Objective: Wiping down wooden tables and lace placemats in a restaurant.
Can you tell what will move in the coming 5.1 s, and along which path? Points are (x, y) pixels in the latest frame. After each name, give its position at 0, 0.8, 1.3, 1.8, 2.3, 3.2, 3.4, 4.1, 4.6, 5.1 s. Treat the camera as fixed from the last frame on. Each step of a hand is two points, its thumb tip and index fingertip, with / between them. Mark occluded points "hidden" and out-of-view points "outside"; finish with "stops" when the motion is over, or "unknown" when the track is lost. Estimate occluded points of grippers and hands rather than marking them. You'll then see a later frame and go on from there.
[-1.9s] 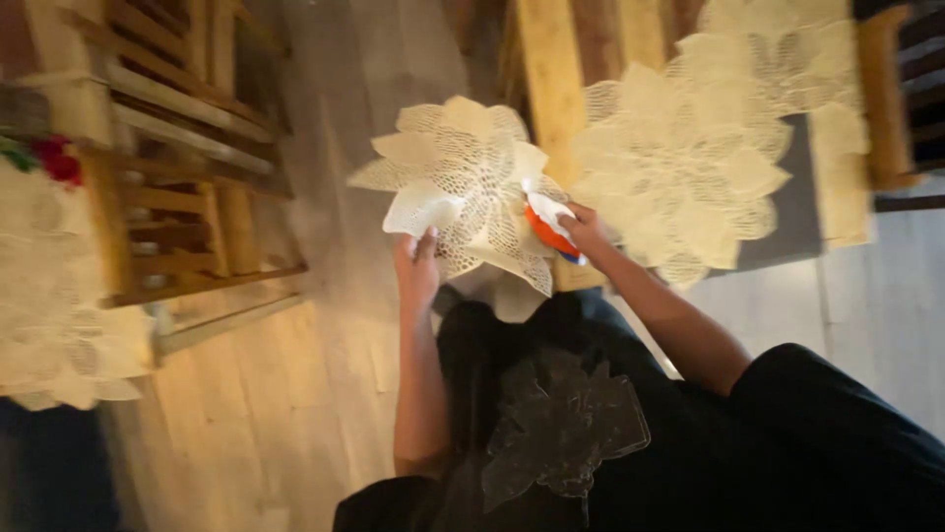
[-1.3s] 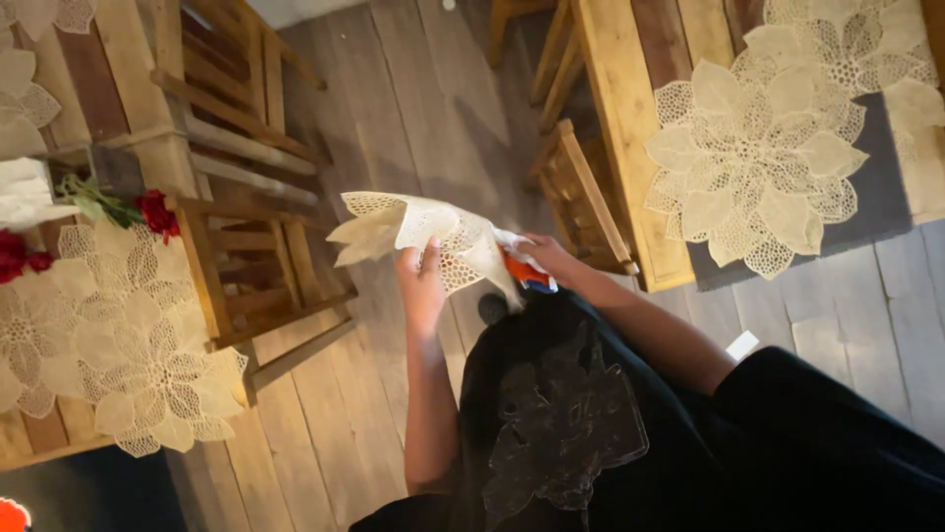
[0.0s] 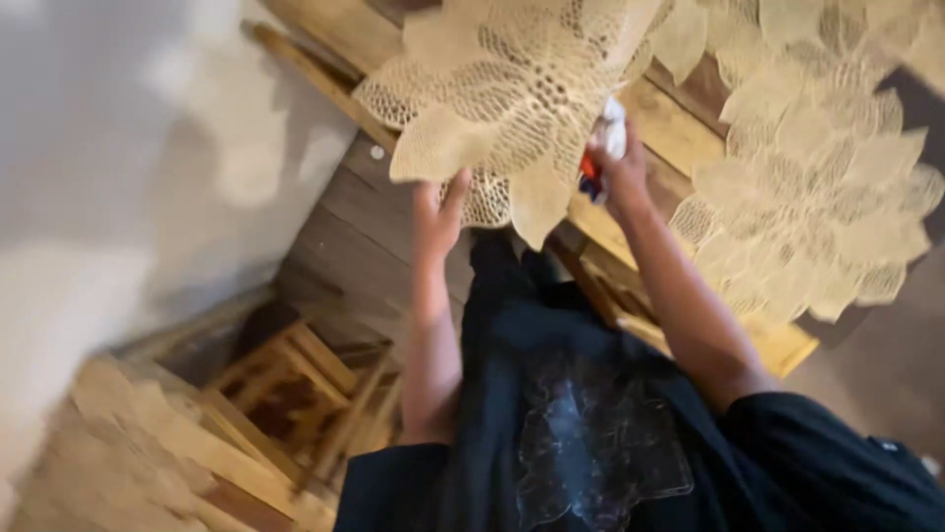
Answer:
cream flower-shaped lace placemat: (532, 92) (544, 108) (724, 157) (762, 224) (789, 219) (772, 217) stops
cream flower-shaped lace placemat: (682, 30) (682, 30) (682, 30) (682, 30) (682, 30) outside (613, 7) (551, 98) (541, 86) (535, 75)
white cleaning cloth: (613, 130) (630, 155) (838, 230) (830, 315) (787, 257) (643, 109) (671, 90) (571, 164) (580, 122) (577, 109)
small orange spray bottle: (591, 171) (608, 169) (802, 228) (802, 317) (765, 255) hidden hidden hidden hidden hidden
left hand: (465, 175)/(462, 154) (490, 138)/(489, 118) (668, 160)/(674, 140) (692, 253)/(690, 232) (698, 246)/(673, 248) (588, 121)/(599, 82) (551, 168)/(555, 136) (516, 192)/(520, 162) (499, 166)/(508, 159) (487, 136)/(482, 118)
right hand: (589, 145)/(605, 120) (611, 162)/(624, 142) (807, 231)/(859, 205) (822, 319)/(840, 306) (781, 271)/(787, 252) (641, 134)/(646, 114) (668, 118)/(681, 94) (561, 142)/(581, 103) (552, 139)/(577, 100) (549, 119)/(574, 81)

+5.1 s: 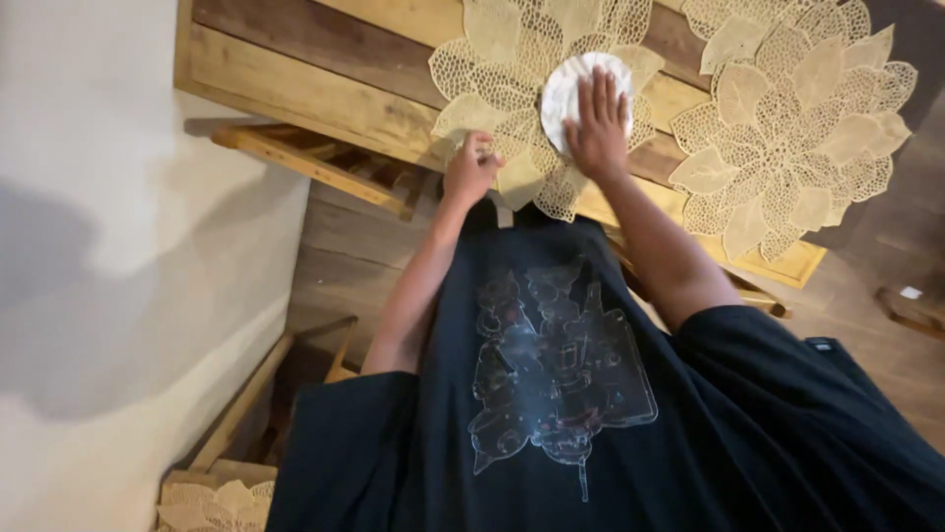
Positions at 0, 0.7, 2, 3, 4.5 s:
cream flower-shaped lace placemat: (543, 89) (542, 88) (534, 97) (522, 98) (520, 107)
white cleaning cloth: (586, 103) (522, 79) (594, 35) (498, 97) (531, 102)
left hand: (501, 154)/(490, 138) (472, 143)/(476, 141) (523, 79)/(488, 35) (484, 149)/(507, 154) (461, 178)/(449, 160)
right hand: (559, 121)/(575, 77) (499, 127)/(508, 73) (579, 78)/(591, 26) (486, 131)/(478, 86) (517, 137)/(507, 96)

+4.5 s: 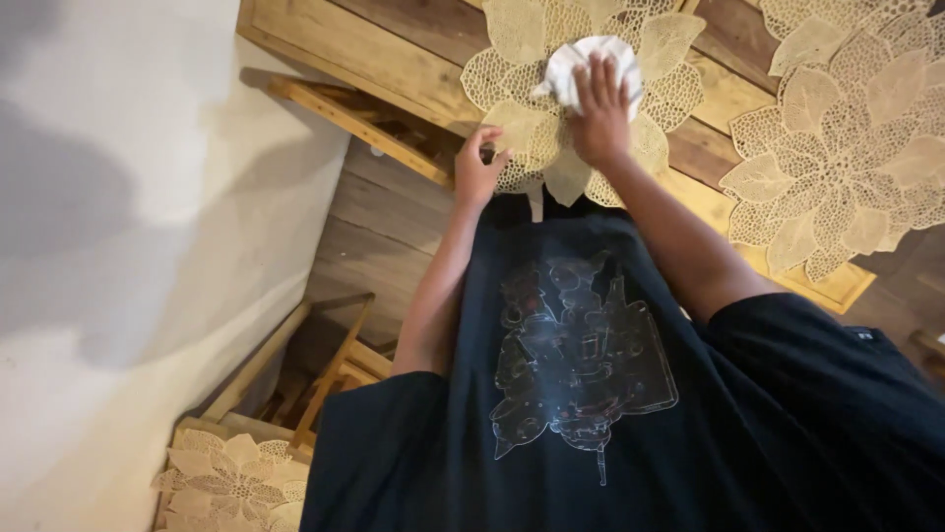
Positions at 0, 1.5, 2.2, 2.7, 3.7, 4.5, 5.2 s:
cream flower-shaped lace placemat: (580, 81) (580, 85) (599, 33) (581, 85) (607, 87) (606, 98) (602, 93)
white cleaning cloth: (592, 78) (654, 118) (785, 39) (552, 134) (546, 103) (666, 33) (650, 112)
left hand: (510, 150)/(500, 130) (572, 175)/(598, 155) (532, 57)/(538, 59) (513, 147)/(510, 155) (560, 91)/(547, 40) (562, 95)/(564, 45) (532, 123)/(530, 66)
right hand: (571, 115)/(568, 69) (632, 147)/(645, 115) (742, 95)/(801, 50) (550, 172)/(546, 130) (549, 134)/(527, 95) (646, 51)/(664, 8) (626, 150)/(624, 107)

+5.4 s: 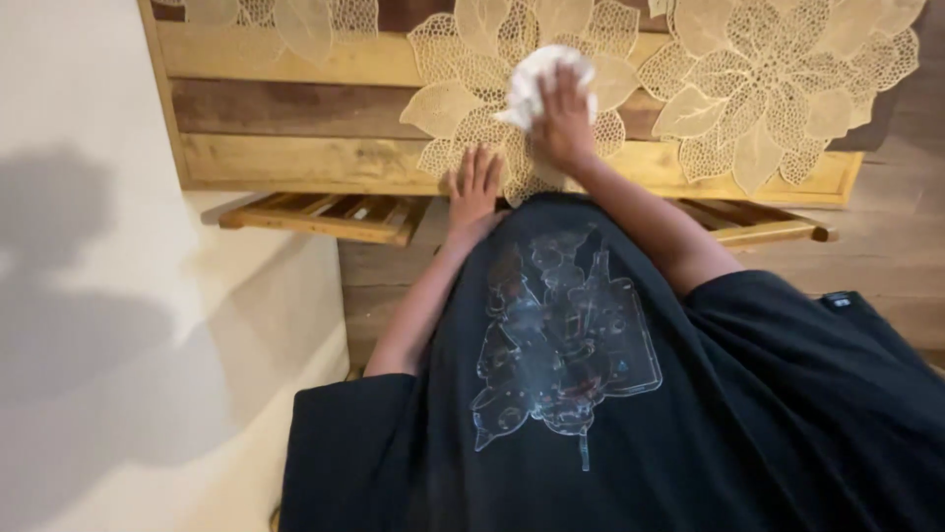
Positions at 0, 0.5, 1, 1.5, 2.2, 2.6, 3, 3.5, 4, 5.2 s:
cream flower-shaped lace placemat: (517, 92) (518, 104) (544, 215) (654, 394) (858, 115) (766, 68) (798, 73) stops
white cleaning cloth: (548, 89) (534, 174) (562, 252) (695, 380) (853, 136) (818, 88) (833, 127) outside outside outside
small orange spray bottle: hidden hidden hidden hidden hidden hidden (814, 163) (942, 101) outside outside
left hand: (507, 204)/(494, 149) (478, 187)/(491, 156) (505, 267)/(521, 248) (678, 385)/(693, 382) (838, 218)/(885, 172) (789, 223)/(779, 183) (884, 180)/(854, 147) (916, 188)/(881, 165) (942, 99)/(896, 95) outside
right hand: (535, 116)/(545, 71) (531, 203)/(513, 171) (576, 268)/(565, 242) (692, 398)/(715, 361) (830, 151)/(831, 139) (806, 113)/(805, 98) (835, 133)/(808, 139) outside/(941, 86) outside outside

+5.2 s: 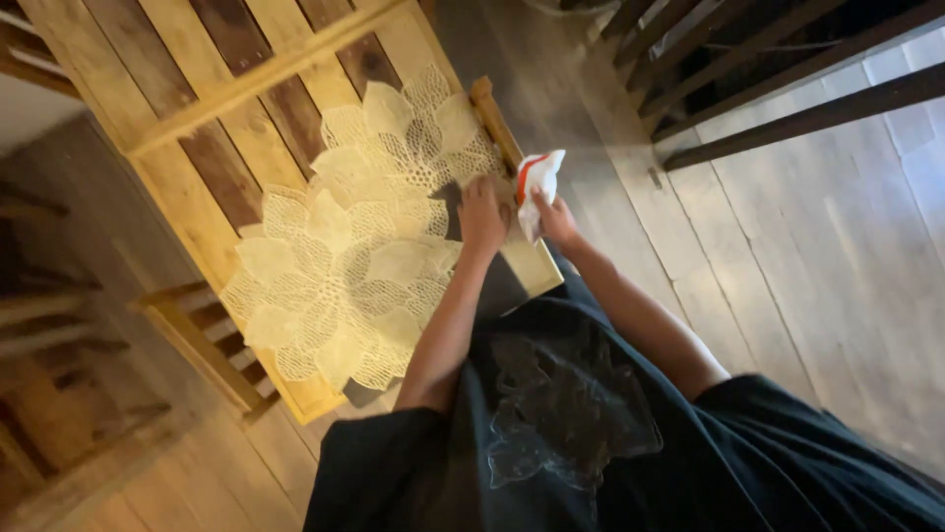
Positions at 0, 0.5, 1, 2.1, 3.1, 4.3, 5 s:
cream flower-shaped lace placemat: (413, 145) (420, 145) (428, 116) (379, 276) (344, 260) (349, 279) (339, 277)
white cleaning cloth: (539, 189) (541, 196) (543, 189) (487, 251) (427, 245) (423, 303) (378, 268)
small orange spray bottle: (526, 177) (524, 192) (524, 192) (469, 250) hidden hidden hidden
left hand: (505, 206)/(491, 174) (507, 191)/(485, 162) (478, 156)/(475, 138) (412, 354)/(417, 353) (376, 327)/(358, 310) (343, 330)/(329, 299) (340, 280)/(314, 254)
right hand: (534, 188)/(524, 201) (536, 194)/(530, 205) (536, 181)/(525, 198) (484, 267)/(487, 253) (408, 280)/(401, 242) (408, 324)/(407, 288) (369, 289)/(366, 254)

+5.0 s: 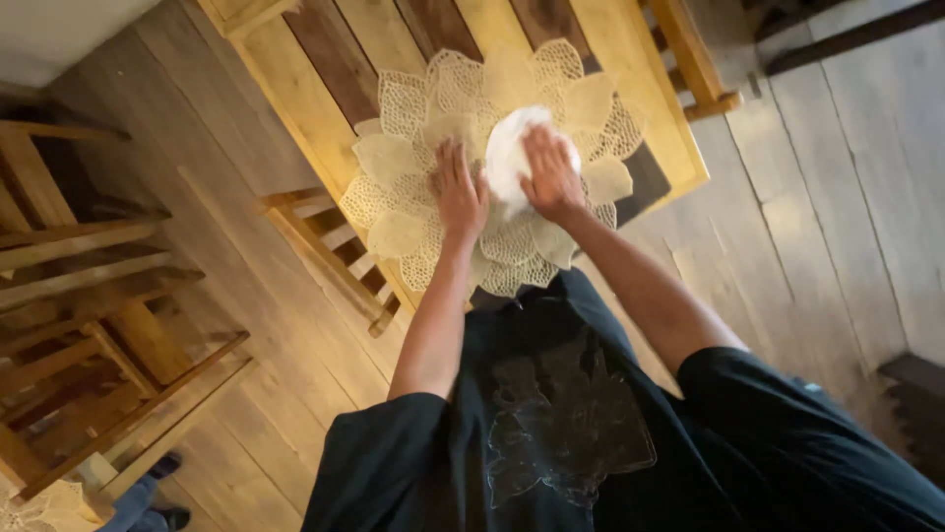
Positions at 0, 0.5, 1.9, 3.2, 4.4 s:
cream flower-shaped lace placemat: (495, 166) (500, 158) (490, 170) (602, 274) (490, 197)
white cleaning cloth: (529, 158) (493, 87) (494, 227) (616, 302) (559, 223)
left hand: (482, 175)/(456, 144) (489, 168)/(469, 136) (481, 244)/(448, 223) (571, 324)/(575, 313) (452, 297)/(443, 282)
right hand: (516, 183)/(516, 142) (477, 117)/(480, 69) (494, 256)/(478, 221) (632, 308)/(626, 283) (559, 236)/(572, 205)

